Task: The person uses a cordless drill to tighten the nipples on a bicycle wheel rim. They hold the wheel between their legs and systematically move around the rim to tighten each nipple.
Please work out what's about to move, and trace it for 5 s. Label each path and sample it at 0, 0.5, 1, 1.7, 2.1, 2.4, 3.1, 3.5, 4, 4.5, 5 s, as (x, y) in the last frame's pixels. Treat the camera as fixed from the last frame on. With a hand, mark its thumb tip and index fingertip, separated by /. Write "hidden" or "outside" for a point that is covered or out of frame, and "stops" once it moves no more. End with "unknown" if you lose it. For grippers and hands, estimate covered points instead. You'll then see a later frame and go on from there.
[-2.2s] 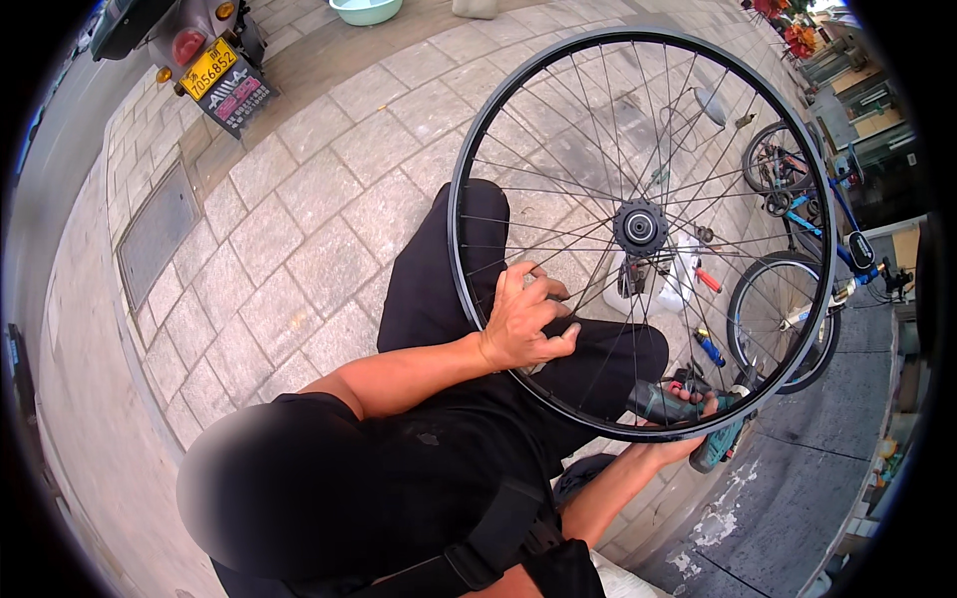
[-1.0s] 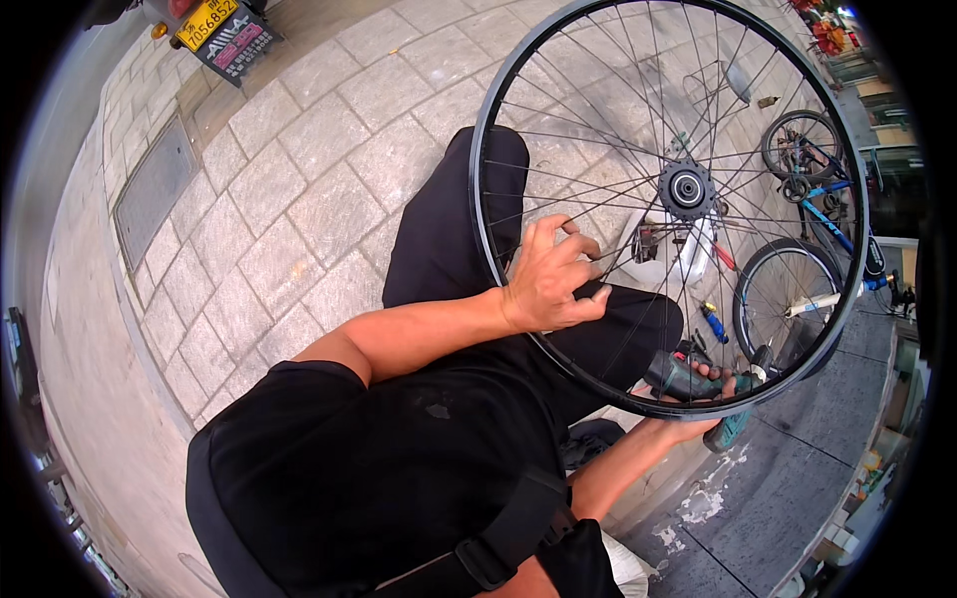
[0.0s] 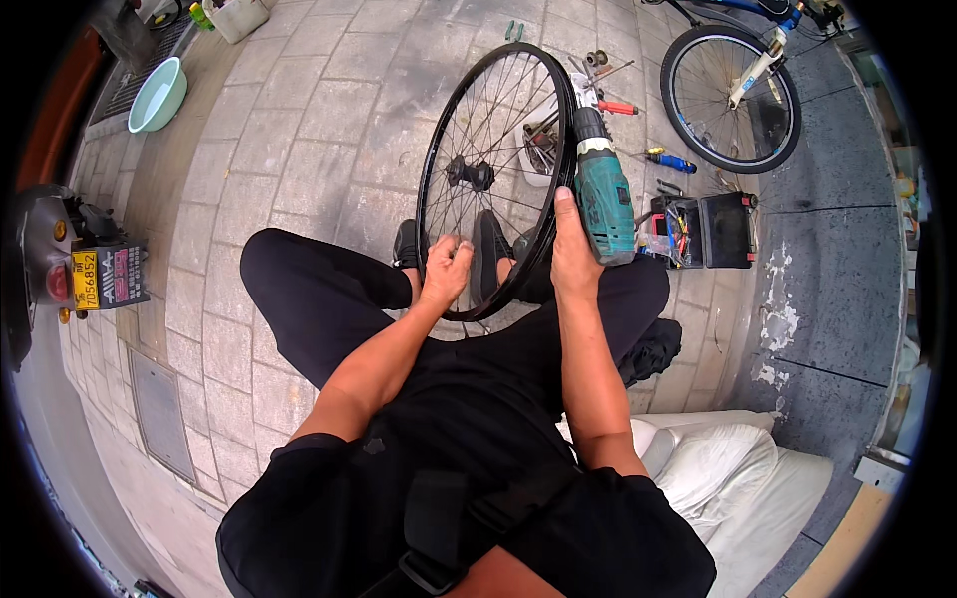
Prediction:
black spoked bicycle wheel: (490, 179) (497, 183) (492, 195) (484, 201) (484, 200) (476, 196) (481, 197) stops
teal cordless drill: (603, 194) (609, 185) (581, 212) (570, 225) (564, 221) (598, 263) (595, 328) (595, 321) (591, 315) (602, 300) (596, 304)
left hand: (468, 244)/(466, 249) (486, 248)/(484, 255) (473, 245)/(454, 232) (505, 213)/(506, 180) (496, 183)/(501, 156) (475, 204)/(480, 183) (482, 224)/(492, 203) (497, 233)/(498, 221) (500, 235)/(503, 224) stops
right hand: (567, 192)/(583, 180) (566, 192)/(577, 178) (541, 218)/(552, 195) (532, 233)/(538, 207) (523, 234)/(530, 206) (554, 276)/(560, 260) (570, 345)/(598, 295) (587, 343)/(598, 310) (608, 338)/(608, 286) (622, 327)/(620, 280) (616, 333)/(619, 297)

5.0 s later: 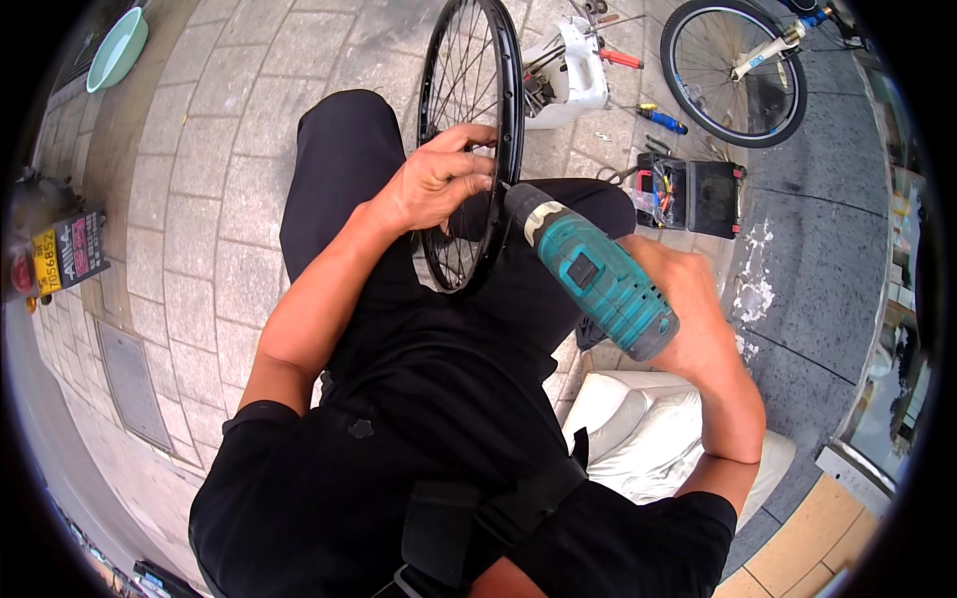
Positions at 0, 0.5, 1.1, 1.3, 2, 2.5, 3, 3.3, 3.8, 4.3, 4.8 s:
teal cordless drill: (594, 272) (596, 266) (617, 307) (619, 274) (594, 273) (608, 254) stops
left hand: (484, 183)/(492, 174) (480, 175)/(492, 165) (471, 161)/(473, 161) (471, 170)/(473, 166) (477, 175)/(478, 169) (481, 175)/(482, 169) (481, 174)/(482, 169) (485, 174)/(485, 170) (507, 184)/(509, 179) stops
right hand: (614, 307)/(619, 267) (608, 305)/(614, 261) (611, 334)/(618, 292) (611, 315)/(618, 278) (638, 270)/(621, 224) (640, 274)/(624, 209) (634, 267)/(627, 212) (643, 273)/(632, 210) (654, 295)/(659, 253) (648, 299)/(656, 261) (650, 300)/(651, 257)

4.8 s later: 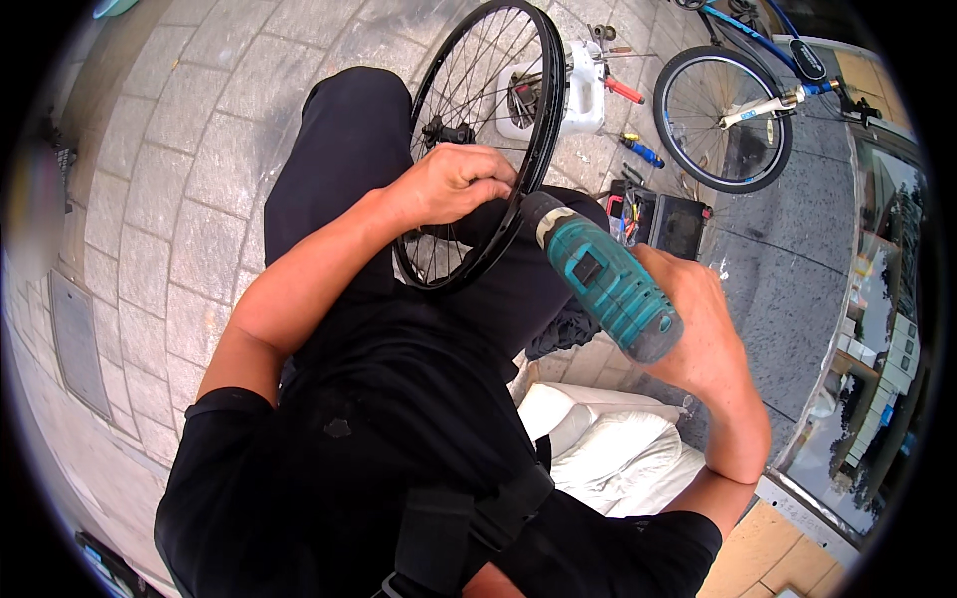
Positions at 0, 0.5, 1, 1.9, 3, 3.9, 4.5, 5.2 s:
teal cordless drill: (604, 278) (592, 284) (604, 295) (626, 245) (634, 271) (624, 273) (609, 269) (609, 274)
left hand: (503, 190)/(506, 185) (508, 152)/(511, 149) (467, 164)/(470, 160) (484, 170)/(489, 167) (511, 186)/(515, 183) (508, 185)/(511, 184) (499, 141)/(509, 137) (475, 162)/(500, 159)
right hand: (630, 324)/(638, 286) (611, 330)/(614, 271) (599, 329)/(614, 293) (593, 284)/(589, 264) (587, 283)/(584, 296) (582, 290)/(584, 299) (573, 294)/(575, 279) (581, 308)/(580, 292)

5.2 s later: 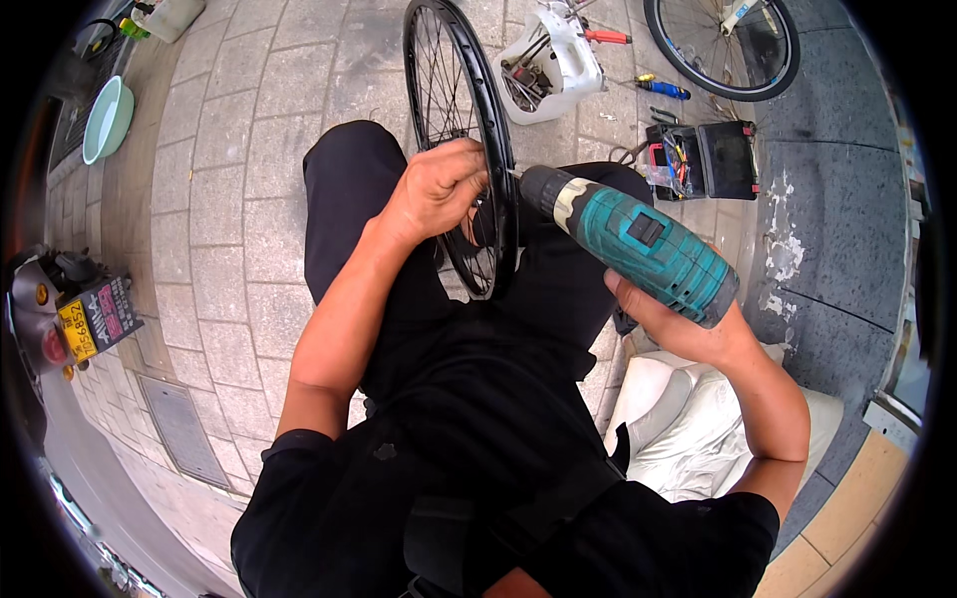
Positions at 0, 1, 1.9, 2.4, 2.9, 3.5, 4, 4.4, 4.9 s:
teal cordless drill: (639, 244) (623, 247) (632, 237) (634, 245) (625, 248) (641, 249) (629, 231) (628, 224) (629, 222)
left hand: (480, 172)/(501, 160) (486, 177)/(497, 171) (521, 187)/(524, 175) (515, 187)/(516, 177) (493, 152)/(498, 132) (480, 169)/(486, 161) (478, 172)/(483, 163) (482, 173)/(487, 163) (489, 172)/(491, 163)
right hand: (619, 288)/(613, 272) (667, 214)/(644, 183) (676, 204)/(679, 180) (685, 217)/(675, 193) (680, 231)/(656, 197) (664, 279)/(651, 206) (653, 264)/(638, 208) (653, 256)/(645, 201) (646, 262)/(651, 218)

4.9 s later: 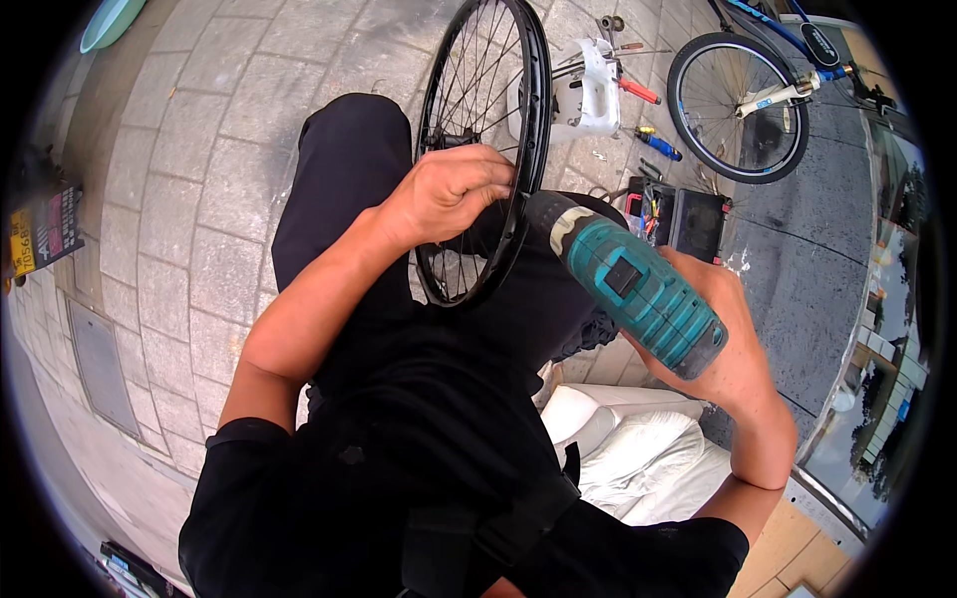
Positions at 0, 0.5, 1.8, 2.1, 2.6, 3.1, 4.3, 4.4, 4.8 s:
teal cordless drill: (632, 287) (630, 288) (624, 296) (623, 298) (601, 345) (625, 284) (616, 293) (616, 293) (622, 286)
left hand: (500, 190)/(506, 183) (506, 197)/(513, 188) (497, 179)/(513, 167) (513, 145)/(525, 136) (496, 179)/(495, 180) (488, 173)/(487, 174) (497, 178)/(493, 178) stops
right hand: (637, 327)/(653, 290) (645, 329)/(661, 296) (643, 346)/(653, 301) (639, 345)/(647, 304) (615, 372)/(623, 326) (628, 318)/(642, 283) (653, 301)/(647, 247) (652, 301)/(647, 245) (649, 309)/(651, 246)

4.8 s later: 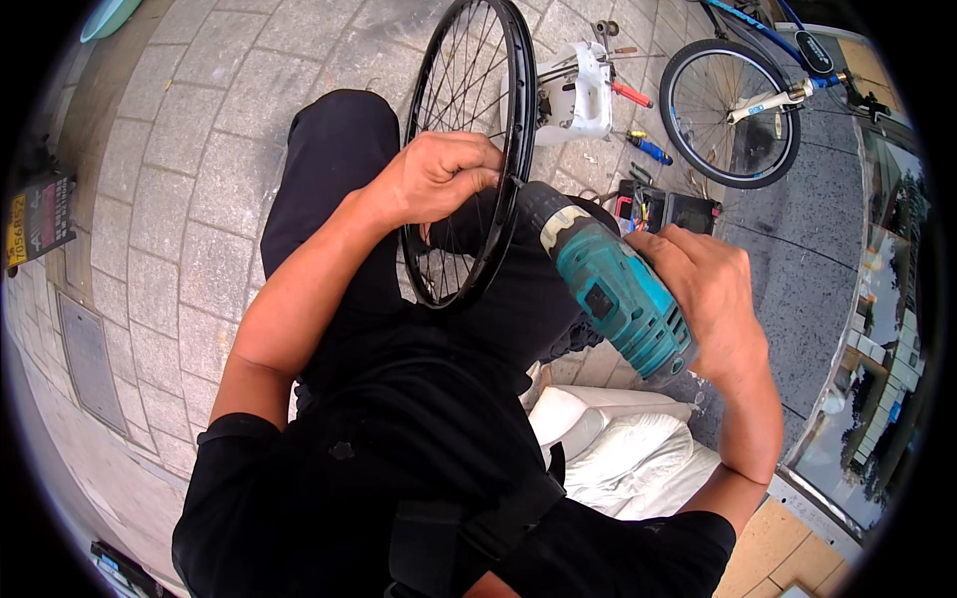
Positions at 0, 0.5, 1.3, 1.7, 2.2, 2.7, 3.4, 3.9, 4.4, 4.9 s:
black spoked bicycle wheel: (465, 149) (464, 150) (464, 148) (466, 148) (463, 147) (463, 153) (462, 151) (454, 143) (492, 137) (498, 131)
teal cordless drill: (613, 284) (652, 240) (651, 253) (652, 256) (650, 250) (637, 252) (601, 323) (642, 262) (697, 246) (699, 238)
left hand: (492, 180)/(491, 177) (499, 184)/(498, 182) (500, 183)/(499, 179) (507, 186)/(505, 181) (504, 183)/(502, 178) (496, 166)/(504, 159) (484, 154)/(487, 145) (479, 120)/(484, 114) (581, 115)/(585, 108) (602, 123)/(603, 115)
right hand: (640, 307)/(643, 245) (652, 301)/(661, 257) (645, 304)/(655, 264) (646, 307)/(654, 268) (648, 306)/(655, 265) (643, 296)/(649, 272) (609, 352)/(618, 304) (616, 303)/(625, 273) (662, 270)/(663, 256) (667, 263)/(666, 245)

